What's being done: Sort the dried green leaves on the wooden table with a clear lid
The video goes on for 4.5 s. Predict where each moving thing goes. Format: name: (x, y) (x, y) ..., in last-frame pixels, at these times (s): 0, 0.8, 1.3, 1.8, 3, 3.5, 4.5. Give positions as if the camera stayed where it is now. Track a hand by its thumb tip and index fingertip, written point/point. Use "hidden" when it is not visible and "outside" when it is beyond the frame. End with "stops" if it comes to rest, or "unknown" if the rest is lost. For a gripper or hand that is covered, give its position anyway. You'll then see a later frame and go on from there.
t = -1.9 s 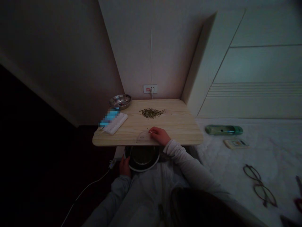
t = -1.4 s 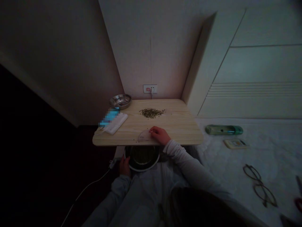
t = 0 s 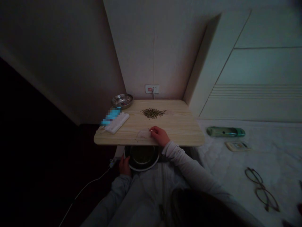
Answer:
clear semicircular plastic lid: (144, 135) (143, 138) (141, 133) (140, 136) (149, 128) (147, 132) (150, 133)
right hand: (152, 133)/(150, 132) (151, 136)/(148, 135) (148, 132)/(146, 130) (147, 134)/(145, 132) (156, 128)/(154, 127) (155, 132)/(152, 130) (157, 131)/(155, 131)

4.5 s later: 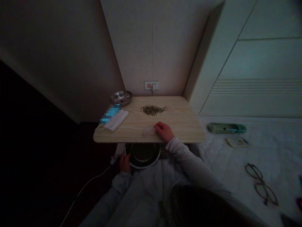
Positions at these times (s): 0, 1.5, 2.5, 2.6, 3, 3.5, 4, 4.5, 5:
clear semicircular plastic lid: (150, 131) (149, 131) (149, 133) (149, 134) (148, 134) (141, 135) (152, 130) (167, 121) (164, 119)
right hand: (156, 128)/(155, 128) (156, 128)/(155, 128) (156, 130)/(154, 130) (156, 130)/(154, 130) (155, 131)/(153, 131) (149, 138)/(149, 136) (157, 134)/(157, 132) (171, 125)/(172, 124) (170, 121)/(170, 121)

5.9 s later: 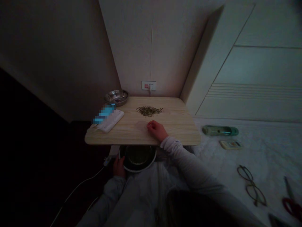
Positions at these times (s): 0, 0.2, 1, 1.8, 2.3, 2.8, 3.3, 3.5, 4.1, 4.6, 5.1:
clear semicircular plastic lid: (142, 126) (138, 128) (154, 123) (142, 128) (132, 130) (131, 137) (140, 127) (160, 119) (165, 111) (161, 112) (169, 111)
right hand: (148, 127)/(148, 126) (144, 129)/(145, 128) (160, 124)/(160, 124) (148, 129)/(148, 129) (138, 128)/(137, 127) (138, 134)/(137, 134) (145, 127)/(147, 127) (165, 121)/(166, 122) (170, 112)/(169, 112) (167, 113)/(167, 113) (176, 113)/(175, 112)

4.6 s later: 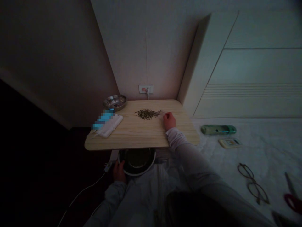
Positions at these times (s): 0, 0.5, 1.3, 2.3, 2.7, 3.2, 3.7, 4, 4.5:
clear semicircular plastic lid: (159, 115) (167, 113) (166, 114) (160, 114) (157, 115) (153, 116) (150, 119) (149, 121) (146, 124)
small batch of dried green leaves: hidden hidden hidden hidden hidden (148, 120) (147, 123) (146, 125) (144, 129)
right hand: (165, 115)/(165, 115) (173, 115)/(172, 114) (171, 111)/(169, 110) (164, 114)/(164, 113) (162, 115)/(161, 114) (158, 116)/(158, 115) (156, 119)/(155, 118) (154, 120)/(153, 119) (151, 123)/(151, 122)

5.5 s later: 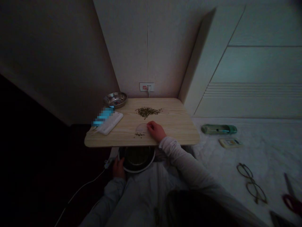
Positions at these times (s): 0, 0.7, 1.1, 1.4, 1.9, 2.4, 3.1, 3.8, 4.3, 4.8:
clear semicircular plastic lid: (142, 129) (140, 130) (140, 130) (139, 132) (138, 134) (137, 135) (137, 135) (137, 137) stops
small batch of dried green leaves: (140, 134) (139, 135) (138, 136) (138, 136) (138, 136) (137, 138) (136, 138) (136, 140) stops
right hand: (148, 127)/(147, 126) (148, 129)/(147, 129) (148, 129)/(147, 128) (147, 131)/(146, 130) (146, 132)/(145, 131) (144, 134)/(143, 133) (145, 134)/(144, 133) (144, 135)/(144, 134) stops

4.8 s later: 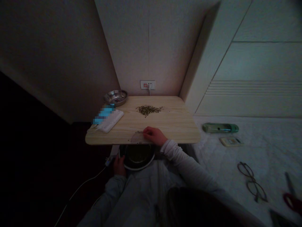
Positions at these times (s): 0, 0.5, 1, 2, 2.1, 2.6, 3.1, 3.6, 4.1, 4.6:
clear semicircular plastic lid: (137, 137) (137, 138) (133, 135) (137, 128) (141, 125) (141, 128) (140, 130) (149, 131) (146, 133) (138, 131)
small batch of dried green leaves: (138, 140) (139, 132) (139, 132) (140, 132) (140, 132) (140, 132) (141, 134) (140, 133) stops
right hand: (144, 135)/(144, 134) (144, 136)/(143, 135) (140, 132)/(139, 131) (145, 127)/(144, 126) (148, 124)/(147, 124) (148, 127)/(147, 126) (147, 129)/(146, 128) (156, 129)/(155, 129) (152, 132)/(152, 132) (145, 129)/(145, 128)

